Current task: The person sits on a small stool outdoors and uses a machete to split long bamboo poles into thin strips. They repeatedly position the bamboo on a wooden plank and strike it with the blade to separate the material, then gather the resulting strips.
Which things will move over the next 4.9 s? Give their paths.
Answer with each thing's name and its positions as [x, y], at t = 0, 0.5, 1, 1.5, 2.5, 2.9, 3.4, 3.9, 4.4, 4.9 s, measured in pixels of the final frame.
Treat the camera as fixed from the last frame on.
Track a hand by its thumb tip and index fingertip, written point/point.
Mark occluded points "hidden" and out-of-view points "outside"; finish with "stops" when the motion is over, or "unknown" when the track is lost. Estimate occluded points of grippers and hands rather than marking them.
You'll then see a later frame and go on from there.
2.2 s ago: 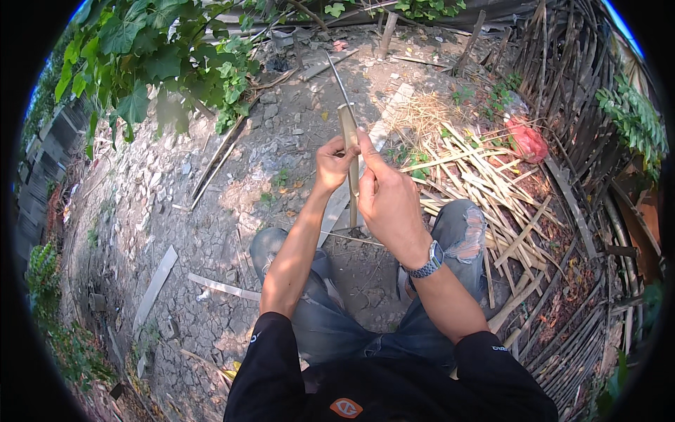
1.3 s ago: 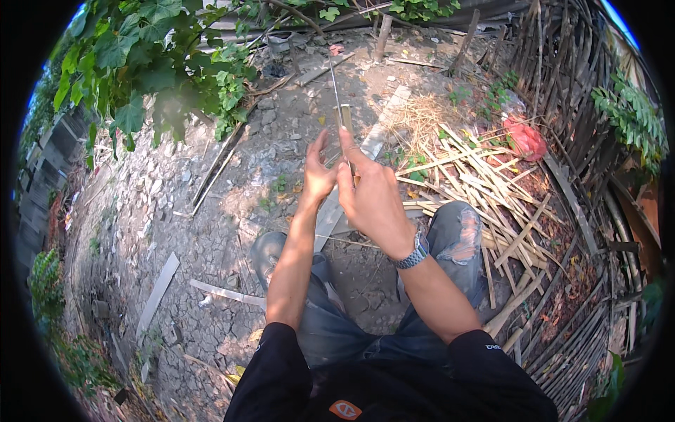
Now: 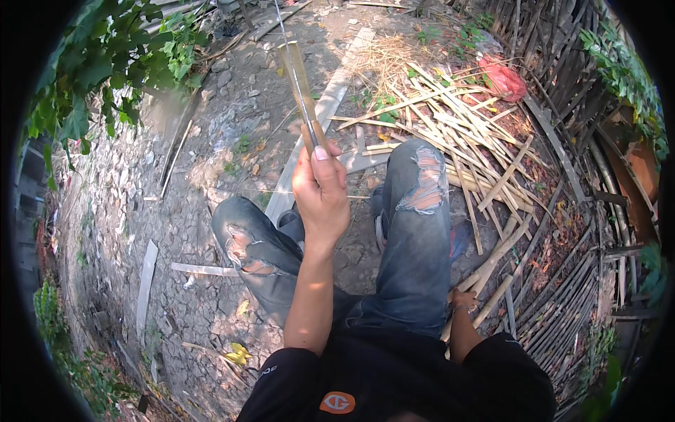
machete: [296, 82] [305, 83] [300, 80] [264, 95] [305, 86] [317, 94] [315, 101] [311, 102] [307, 111] [300, 117]
thick bamboo pole used as a club: [494, 258] [494, 251] outside hidden [547, 55] [461, 86] [402, 131] [525, 24] [538, 59] [430, 86]
flat bamboo slat: [302, 95] [290, 112] [288, 111] [263, 102] [321, 88] [331, 81] [328, 90] [322, 102] [316, 96] [301, 87]
left hand: [317, 147]/[337, 153] [332, 151]/[342, 157] [327, 144]/[336, 156] [275, 150]/[297, 173] [286, 108]/[285, 129] [301, 110]/[297, 128] [302, 112]/[293, 132] [300, 119]/[292, 143] [294, 125]/[288, 150] [291, 130]/[285, 151]
right hand: [458, 286]/[474, 291] [471, 261]/[472, 259] outside outside [527, 54]/[524, 55] [471, 143]/[474, 140] [423, 147]/[426, 144] [567, 53]/[550, 43] [521, 57]/[515, 63] [437, 133]/[439, 144]

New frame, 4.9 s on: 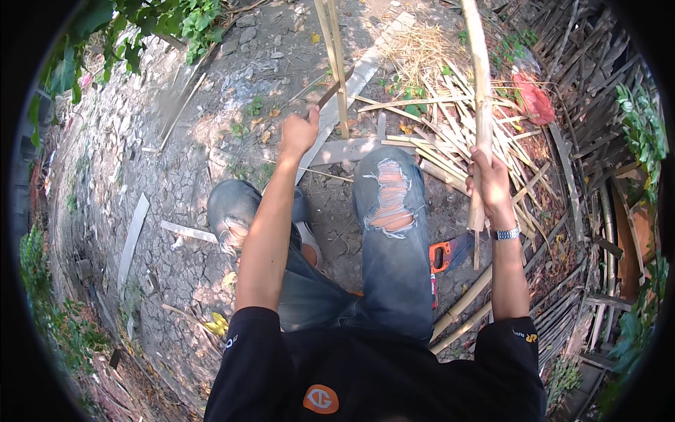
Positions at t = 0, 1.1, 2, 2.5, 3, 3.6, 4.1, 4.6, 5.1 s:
machete: [330, 93] [335, 70] [369, 107] [350, 94] [358, 104] [357, 123] [336, 137] [337, 148] [342, 143]
thick bamboo pole used as a club: [483, 100] [484, 109] [533, 83] [563, 103] [446, 106] [419, 129] [527, 101] [565, 130] [463, 184]
flat bamboo slat: [337, 61] [344, 43] [393, 63] [373, 65] [389, 70] [383, 73] [337, 68] [349, 67] [329, 63]
left hand: [318, 105]/[305, 126] [306, 82]/[304, 113] [357, 114]/[350, 136] [333, 102]/[326, 120] [349, 118]/[335, 137] [348, 137]/[341, 151] [325, 155]/[321, 167] [330, 158]/[323, 175] [334, 153]/[328, 169]
right hand: [476, 150]/[474, 161] [462, 167]/[464, 174] [480, 151]/[480, 155] [524, 152]/[523, 159] [461, 187]/[461, 188] [447, 200]/[448, 194] [447, 191]/[452, 190] [473, 169]/[471, 172] [450, 250]/[460, 245]

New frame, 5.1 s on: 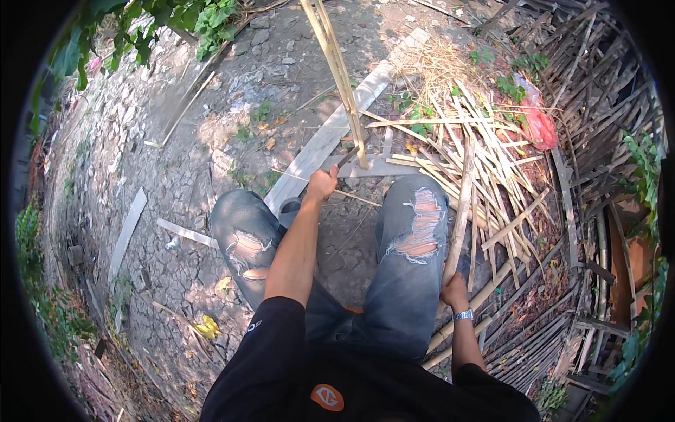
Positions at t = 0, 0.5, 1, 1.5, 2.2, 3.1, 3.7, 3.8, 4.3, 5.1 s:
machete: [346, 157] [342, 156] [335, 153] [335, 153] [361, 162] [350, 172] [328, 171] [329, 171] [357, 194] [359, 198]
thick bamboo pole used as a club: [464, 206] hidden hidden hidden hidden hidden hidden hidden hidden [464, 248]
flat bamboo slat: [340, 74] [336, 92] [316, 101] [318, 101] [423, 102] [438, 110] [509, 179] [512, 188] [511, 173] [496, 205]
thin split bamboo strip: hidden hidden hidden hidden hidden [334, 88] [317, 182] stops
left hand: [338, 166]/[330, 182] [333, 160]/[327, 180] [323, 160]/[321, 184] [322, 159]/[320, 184] [349, 174]/[336, 178] [336, 189]/[331, 199] [324, 192]/[319, 199] [324, 190]/[316, 196] [350, 208]/[337, 213] [346, 214]/[333, 220]
right hand: [447, 270]/[457, 266] [318, 318]/[316, 306] [305, 331]/[304, 306] [304, 354]/[288, 336] [429, 61]/[441, 45] [459, 75]/[450, 68] [597, 153]/[597, 145] [604, 172]/[602, 164] [577, 170]/[576, 164] [532, 242]/[530, 242]

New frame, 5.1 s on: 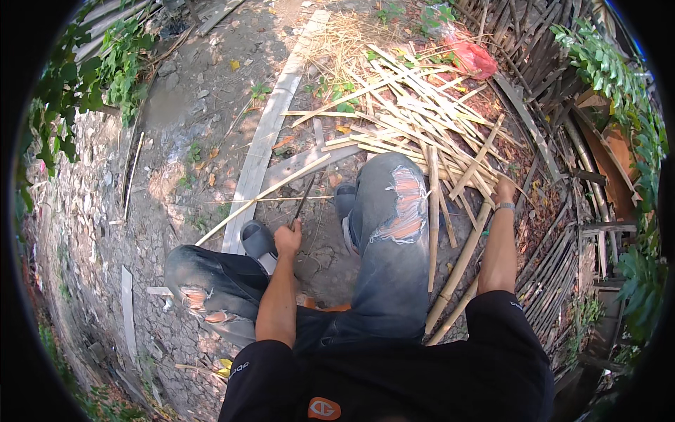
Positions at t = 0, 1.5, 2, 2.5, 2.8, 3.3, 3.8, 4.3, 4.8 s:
machete: [303, 200] [221, 206] [218, 185] [372, 93] [330, 117] [179, 124] [171, 154] [154, 173] [137, 184]
thin split bamboo strip: [262, 195] [259, 208] [237, 209] [289, 164] [330, 132] [330, 132] hidden hidden hidden
curved bamboo slat: [478, 158] [446, 128] [460, 132] [486, 144] [534, 169] [518, 108] [270, 167] [234, 152] [248, 155]
left hand: [296, 221]/[287, 231] [240, 205]/[245, 213] [248, 198]/[247, 200] [366, 129]/[364, 126] [329, 158]/[328, 157] [208, 178]/[210, 176] [205, 208]/[209, 207] [193, 214]/[200, 211] [174, 273]/[176, 255]
right hand: [494, 172]/[493, 173] [457, 204]/[457, 208] [451, 202]/[451, 204] [484, 217]/[483, 217] [546, 220]/[543, 222] [579, 155]/[571, 161] [301, 153]/[325, 149] [209, 168]/[212, 139] [183, 145]/[197, 125]

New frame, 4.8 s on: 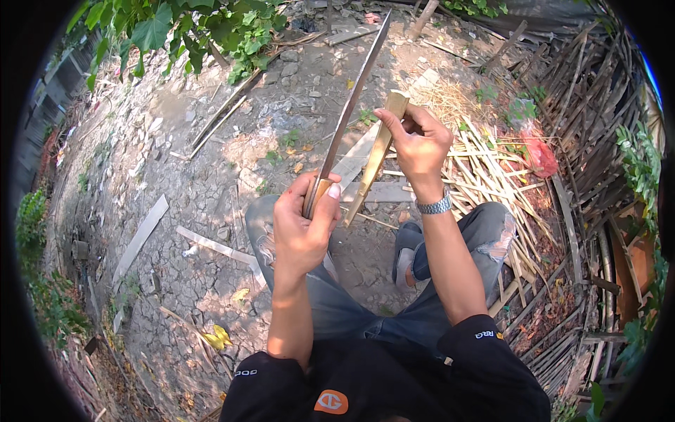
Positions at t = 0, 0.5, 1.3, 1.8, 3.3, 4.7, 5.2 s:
machete: [347, 111] [350, 107] [375, 116] [378, 105] [400, 98] [373, 102] [378, 111]
thick bamboo pole used as a club: hidden hidden hidden hidden [575, 141] [466, 87] [430, 139]
curved bamboo slat: [376, 156] [375, 142] [375, 139] [386, 116] [386, 117] [381, 114] [385, 120]
left hand: [330, 188]/[334, 179] [336, 184]/[336, 175] [370, 168]/[365, 169] [380, 146]/[373, 153] [400, 152]/[389, 164] [365, 122]/[354, 134] [368, 118]/[360, 129]
right hand: [377, 114]/[391, 108] [369, 112]/[382, 107] [372, 109]/[381, 104] [426, 148]/[441, 126] [523, 208]/[520, 217] [484, 149]/[486, 149] [455, 179]/[457, 179]

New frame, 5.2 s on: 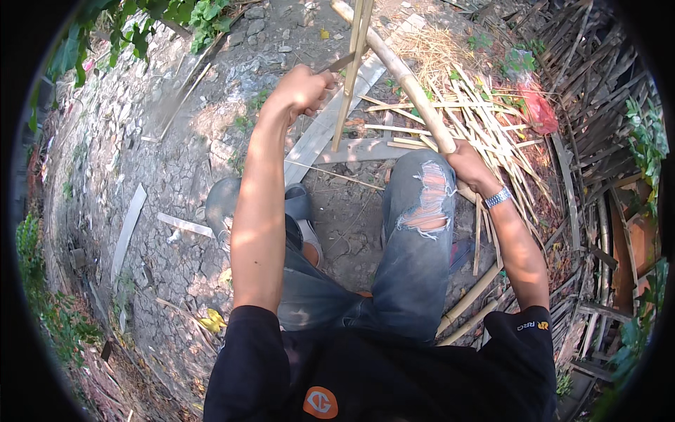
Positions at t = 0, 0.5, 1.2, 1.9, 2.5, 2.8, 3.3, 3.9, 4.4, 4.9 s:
machete: [340, 64] [333, 77] [335, 89] [318, 92] [344, 104] [339, 117] [337, 123] [329, 127] [332, 135] [337, 136]
thick bamboo pole used as a club: [411, 90] [492, 92] [618, 125] [619, 131] [619, 134] [412, 135] [382, 141] [381, 142] [522, 100] [447, 101]
curved bamboo slat: [350, 74] [347, 79] [347, 82] [333, 81] [366, 72] [370, 63] [354, 62] [308, 72] [337, 67] [359, 63]
left hand: [327, 75]/[321, 88] [332, 95]/[329, 107] [317, 100]/[321, 125] [308, 97]/[310, 122] [334, 106]/[332, 131] [331, 116]/[325, 138] [329, 122]/[326, 145] [316, 134]/[316, 155] [323, 137]/[321, 159] [334, 140]/[333, 166]

